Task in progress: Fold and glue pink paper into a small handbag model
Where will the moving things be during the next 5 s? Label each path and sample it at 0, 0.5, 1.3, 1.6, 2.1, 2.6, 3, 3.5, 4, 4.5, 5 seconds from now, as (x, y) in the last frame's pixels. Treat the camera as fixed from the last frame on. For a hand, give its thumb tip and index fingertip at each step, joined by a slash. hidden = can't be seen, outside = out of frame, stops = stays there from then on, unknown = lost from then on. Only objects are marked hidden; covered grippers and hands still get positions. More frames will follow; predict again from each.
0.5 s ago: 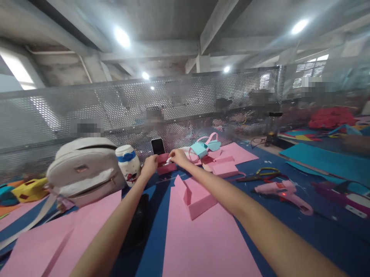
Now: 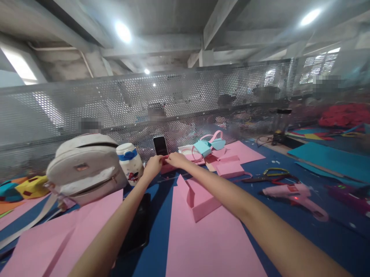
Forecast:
folded pink paper handbag body: (198, 200) (199, 199) (198, 199) (196, 200) (195, 203) (193, 206) (197, 203) (195, 200) (201, 201) (206, 201) (215, 198)
left hand: (167, 160)/(166, 156) (173, 179)/(171, 166) (206, 222)/(204, 215) (204, 220)/(203, 209) (197, 213)/(194, 209) (184, 203)/(181, 209) (204, 222)/(201, 211) (201, 220)/(197, 212) (206, 225)/(208, 210) (209, 230)/(206, 204) (214, 234)/(213, 215)

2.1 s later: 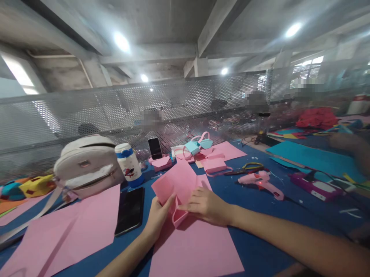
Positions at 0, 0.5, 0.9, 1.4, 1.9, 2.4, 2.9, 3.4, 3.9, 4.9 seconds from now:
folded pink paper handbag body: (180, 191) (178, 193) (182, 190) (181, 189) (185, 188) (189, 188) (196, 185) (194, 183) (194, 184) (191, 184)
left hand: (178, 193)/(178, 193) (167, 185)/(167, 192) (181, 197)/(182, 193) (180, 197)/(178, 193) (182, 198)/(186, 190) (183, 201)/(185, 186) (187, 204)/(190, 194) (188, 200)/(188, 192) (190, 204)/(190, 196) (184, 206)/(189, 206)
right hand: (188, 212)/(177, 209) (189, 212)/(178, 211) (189, 213)/(182, 205) (184, 234)/(188, 210) (185, 219)/(190, 214) (184, 214)/(191, 213) (185, 210)/(187, 207) (187, 200)/(183, 209) (188, 196)/(195, 213) (186, 203)/(187, 214)

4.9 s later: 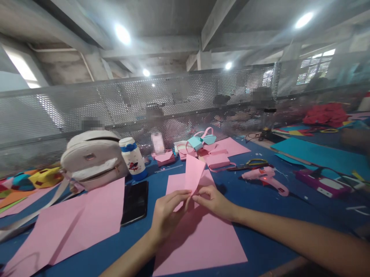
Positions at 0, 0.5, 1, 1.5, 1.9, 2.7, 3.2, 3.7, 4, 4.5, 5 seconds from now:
folded pink paper handbag body: (195, 178) (198, 178) (193, 178) (192, 177) (194, 178) (193, 180) (194, 184) (182, 178) (183, 183) (184, 183) (185, 186)
left hand: (189, 199)/(194, 199) (189, 198)/(194, 191) (190, 195)/(192, 194) (189, 194)/(191, 196) (190, 194)/(191, 195) (189, 193)/(173, 176) (185, 189)/(178, 176) (183, 189)/(180, 186) (187, 204)/(183, 189) (184, 203)/(183, 201) (188, 210)/(187, 198)
right hand: (191, 196)/(192, 207) (191, 198)/(189, 202) (191, 193)/(198, 187) (192, 193)/(196, 190) (193, 191)/(193, 186) (194, 191)/(194, 193) (199, 179)/(198, 181) (206, 178)/(200, 179) stops

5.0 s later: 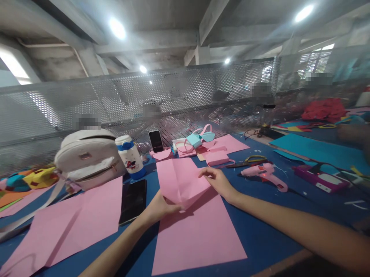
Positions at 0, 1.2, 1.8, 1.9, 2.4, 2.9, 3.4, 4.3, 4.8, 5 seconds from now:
folded pink paper handbag body: (183, 184) (182, 187) (183, 187) (183, 187) (184, 190) (183, 191) (183, 188) (184, 180) (185, 197) (192, 189)
left hand: (186, 208)/(186, 196) (173, 191)/(176, 192) (180, 203)/(179, 200) (180, 203)/(180, 197) (182, 214)/(182, 198) (181, 207)/(180, 193) (181, 202)/(180, 200) (156, 174)/(150, 165) (189, 200)/(186, 188) (182, 192)/(180, 178)
right hand: (204, 177)/(199, 178) (204, 186)/(193, 187) (209, 184)/(194, 184) (209, 184)/(194, 184) (213, 182)/(197, 181) (208, 181)/(195, 183) (210, 180)/(197, 182) (202, 172)/(200, 175) (196, 184)/(194, 187) (198, 180)/(198, 183)

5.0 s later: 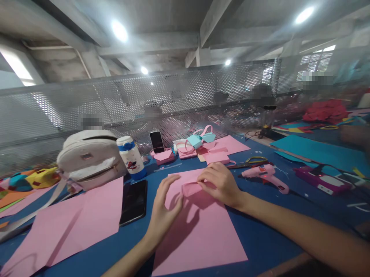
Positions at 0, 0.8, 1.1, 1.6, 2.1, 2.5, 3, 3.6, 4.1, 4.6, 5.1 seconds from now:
folded pink paper handbag body: (193, 190) (191, 184) (190, 182) (190, 183) (190, 181) (191, 182) (191, 183) (190, 181) (189, 180) (189, 175) (186, 173)
pink hot glue gun: (265, 174) (265, 174) (265, 174) (265, 174) (265, 174) (265, 174) (265, 174) (265, 174) (265, 174) (263, 172) (242, 168)
left hand: (183, 193)/(180, 178) (184, 191)/(173, 177) (186, 191)/(172, 175) (185, 194)/(172, 172) (187, 197)/(172, 171) (190, 200)/(173, 172) (194, 202)/(177, 173) (189, 198)/(172, 174) (186, 196)/(170, 174) (183, 189)/(167, 173) (181, 189)/(165, 173)
right hand: (199, 181)/(198, 184) (198, 186)/(199, 191) (196, 188)/(197, 190) (196, 193)/(196, 191) (196, 190)/(198, 193) (192, 197)/(193, 197) (190, 202)/(192, 203) (193, 196)/(194, 196) (198, 200)/(195, 195) (271, 182)/(273, 176) (239, 176)/(243, 183)

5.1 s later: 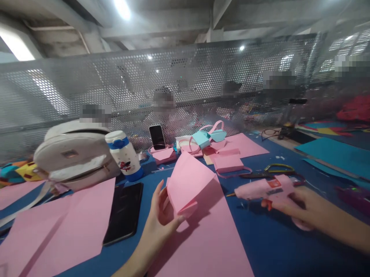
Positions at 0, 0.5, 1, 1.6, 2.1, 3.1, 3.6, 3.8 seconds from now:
pink hot glue gun: (274, 192) (222, 192) (214, 194) (212, 195) (213, 194) (220, 193) (229, 191) (231, 191)
right hand: (266, 200)/(269, 209) (218, 202)/(228, 208) (211, 207)/(220, 211) (211, 204)/(222, 212) (211, 202)/(223, 211) (217, 201)/(233, 210) (226, 198)/(243, 208) (228, 197)/(243, 208)

